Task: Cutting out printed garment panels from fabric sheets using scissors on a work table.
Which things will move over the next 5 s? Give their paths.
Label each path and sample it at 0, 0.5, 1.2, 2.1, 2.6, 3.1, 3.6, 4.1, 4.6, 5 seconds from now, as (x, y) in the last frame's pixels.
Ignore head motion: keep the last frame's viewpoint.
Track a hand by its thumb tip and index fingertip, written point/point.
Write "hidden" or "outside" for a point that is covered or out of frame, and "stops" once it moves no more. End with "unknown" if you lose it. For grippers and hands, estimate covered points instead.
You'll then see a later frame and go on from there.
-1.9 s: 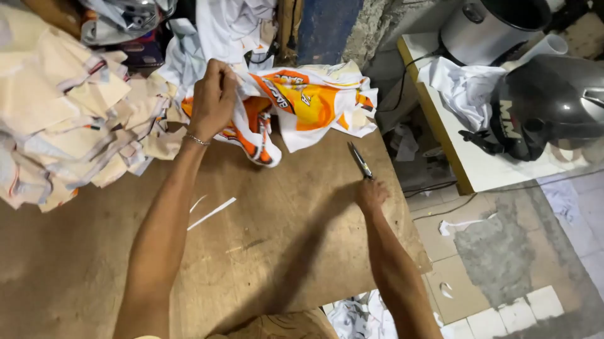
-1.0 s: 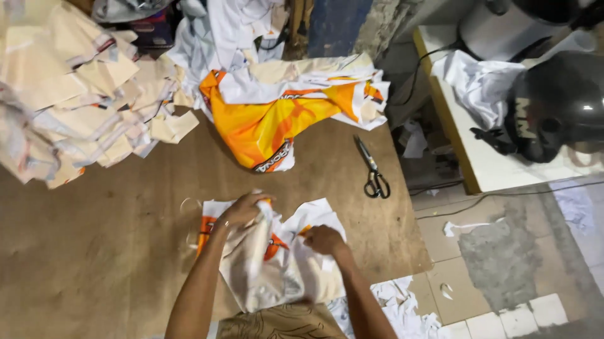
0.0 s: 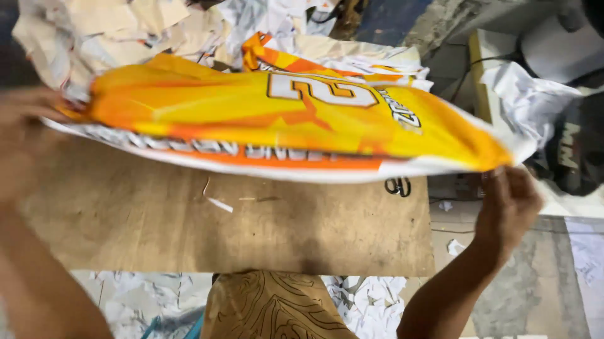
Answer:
orange number 12 jersey panel: (278, 118) (265, 124) (271, 137) (231, 193) (235, 213) (244, 201) (249, 185) (249, 182) (245, 175) (174, 189)
right hand: (492, 165)/(494, 167) (354, 194)/(355, 186) (383, 189)/(387, 194) (368, 264)/(368, 270) (395, 279)/(394, 279) (374, 190)/(376, 182) (367, 157)/(371, 151) (365, 149)/(369, 143) (378, 187)/(384, 182) (366, 218)/(372, 212)

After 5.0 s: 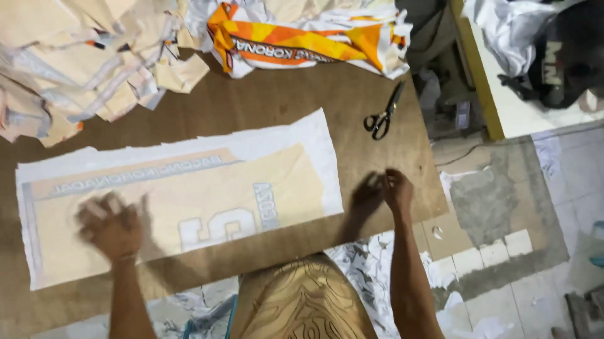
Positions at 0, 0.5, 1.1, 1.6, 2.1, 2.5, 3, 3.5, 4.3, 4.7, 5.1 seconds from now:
black-handled scissors: (386, 114) (392, 106) (389, 117) (373, 247) (334, 230) (333, 234) (331, 232) (325, 219) (330, 211) (337, 195) (337, 192)
orange number 12 jersey panel: (184, 198) (204, 199) (223, 188) (216, 193) (217, 194) (210, 197) (201, 203) (201, 192) (200, 185) (200, 186) (208, 181)
left hand: (139, 205)/(107, 196) (357, 219)/(354, 207) (329, 206)/(326, 205) (304, 179)/(303, 168) (320, 207)/(316, 180) (321, 212)/(315, 181) (319, 214)/(314, 183) (310, 201)/(307, 176) (312, 206)/(308, 176) (321, 207)/(310, 176) (322, 206)/(310, 174)
right hand: (383, 174)/(386, 167) (367, 132)/(369, 126) (386, 140)/(395, 128) (376, 276)/(380, 259) (328, 256)/(339, 247) (328, 253)/(336, 246) (324, 250)/(335, 248) (317, 242)/(325, 240) (330, 234)/(339, 225) (346, 219)/(348, 207) (348, 216)/(347, 205)

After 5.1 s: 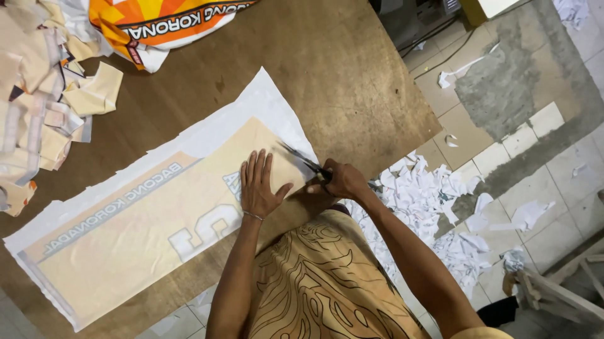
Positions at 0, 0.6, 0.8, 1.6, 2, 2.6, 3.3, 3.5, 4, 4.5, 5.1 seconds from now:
black-handled scissors: (308, 163) (280, 143) (286, 141) (269, 97) (264, 97) (255, 109) (234, 135) (236, 145) (216, 168) (205, 170) (191, 141)
orange number 12 jersey panel: (165, 207) (158, 216) (154, 219) (158, 216) (162, 219) (162, 220) (144, 221) (150, 223) (155, 226) (156, 228) (151, 221)
left hand: (295, 184)/(271, 155) (293, 184)/(273, 160) (294, 185)/(273, 161) (310, 146)/(278, 137) (310, 143)/(278, 137) (274, 177)/(251, 182) (271, 194)/(248, 179) (251, 196)/(234, 180) (217, 199)/(204, 188) (208, 201)/(204, 189) (227, 193)/(208, 179)
right hand: (324, 185)/(322, 173) (293, 164)/(296, 148) (296, 163)/(295, 154) (293, 106)/(271, 83) (282, 89)/(271, 93) (280, 117)/(266, 99) (256, 152)/(252, 129) (252, 165)/(252, 139) (229, 187)/(239, 173) (217, 190)/(227, 177) (204, 147)/(208, 135)

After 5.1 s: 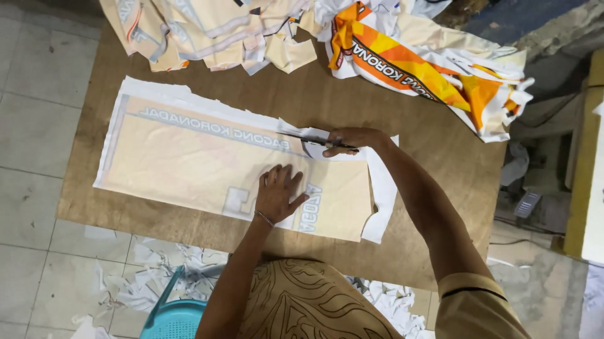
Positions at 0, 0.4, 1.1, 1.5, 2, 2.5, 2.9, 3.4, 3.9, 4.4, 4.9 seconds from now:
black-handled scissors: (318, 141) (319, 139) (289, 133) (275, 132) (261, 130) (237, 124) (223, 118) (199, 112) (173, 108) (155, 102) (309, 149)
orange number 12 jersey panel: (236, 165) (236, 162) (230, 167) (229, 166) (229, 166) (227, 166) (233, 170) (227, 168) (223, 163) (227, 164) (226, 174)
long white fabric offcut: hidden hidden hidden hidden hidden hidden hidden hidden hidden (289, 141) (335, 157)
left hand: (306, 198)/(301, 175) (305, 197)/(301, 175) (306, 199)/(301, 174) (304, 203)/(297, 178) (277, 183)/(275, 164) (207, 170)/(195, 152) (205, 170)/(195, 152) (198, 167)/(190, 152) (195, 167)/(189, 152) (196, 166)/(188, 152) (203, 166)/(195, 153)
right hand: (326, 155)/(329, 147) (328, 159)/(332, 147) (294, 158)/(304, 133) (284, 156)/(292, 135) (266, 154)/(274, 132) (240, 151)/(253, 127) (230, 144)/(240, 121) (203, 138)/(216, 116) (178, 135)/(193, 112) (165, 127)/(175, 103) (312, 167)/(318, 154)

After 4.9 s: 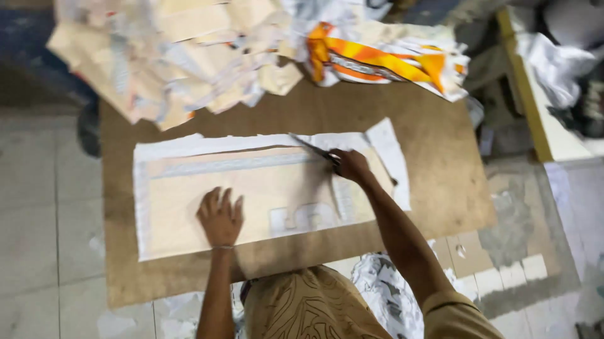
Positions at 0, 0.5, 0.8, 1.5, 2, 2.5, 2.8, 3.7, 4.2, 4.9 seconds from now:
black-handled scissors: (321, 153) (427, 299) outside (380, 264) (271, 283) (254, 278) (252, 263) (246, 225) (242, 204) (332, 269)
orange number 12 jersey panel: (264, 198) (275, 202) (279, 195) (362, 183) (348, 179) (341, 180) (341, 184) (344, 182) (348, 182) (357, 185)
long white fabric offcut: (363, 143) outside hidden hidden hidden hidden hidden hidden hidden hidden
narrow white fabric strip: hidden hidden hidden hidden hidden hidden hidden (240, 211) (238, 204) (129, 285)
left hand: (241, 198)/(230, 189) (311, 206)/(301, 186) (406, 193)/(387, 177) (289, 232)/(282, 218) (249, 247)/(247, 241) (249, 238)/(236, 223) (248, 241)/(233, 229) (248, 245)/(233, 234) (248, 245)/(233, 235) (206, 227)/(194, 224)
right hand: (330, 166)/(329, 154) (442, 292)/(432, 297) (419, 327)/(411, 334) (365, 277)/(360, 278) (264, 294)/(270, 292) (247, 286)/(257, 285) (245, 269)/(255, 271) (240, 227)/(250, 232) (234, 199)/(242, 211) (318, 275)/(326, 275)

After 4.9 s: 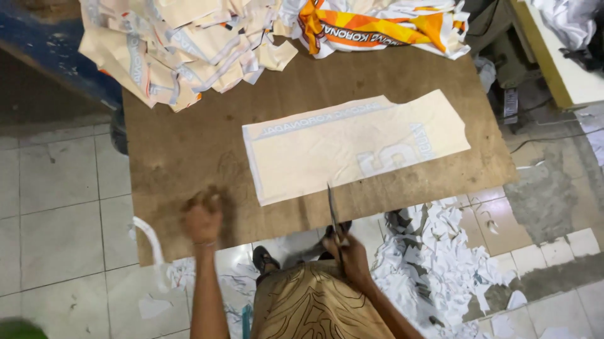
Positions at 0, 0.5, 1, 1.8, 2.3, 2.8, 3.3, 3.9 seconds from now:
black-handled scissors: (335, 224) (471, 186) (476, 182) (411, 183) (416, 196) (450, 168) (477, 122) (496, 119)
orange number 12 jersey panel: (357, 146) (431, 123) (412, 144) outside outside stops
orange number 27 jersey panel: (379, 30) (379, 30) (379, 30) (379, 30) (378, 31) (399, 20) (365, 115) (380, 129)
narrow white fabric strip: (151, 243) (167, 233) stops
left hand: (217, 196)/(208, 195) (427, 126)/(425, 113) (359, 154)/(356, 154) outside (315, 24)/(319, 28) (350, 15)/(352, 6) (328, 162)/(315, 154) (326, 207)/(322, 200)
right hand: (324, 234)/(334, 237) (450, 196)/(454, 203) (461, 191)/(461, 198) (404, 200)/(408, 199) (404, 209)/(415, 211) (439, 176)/(448, 177) (469, 143)/(472, 133) (443, 125)/(444, 114)

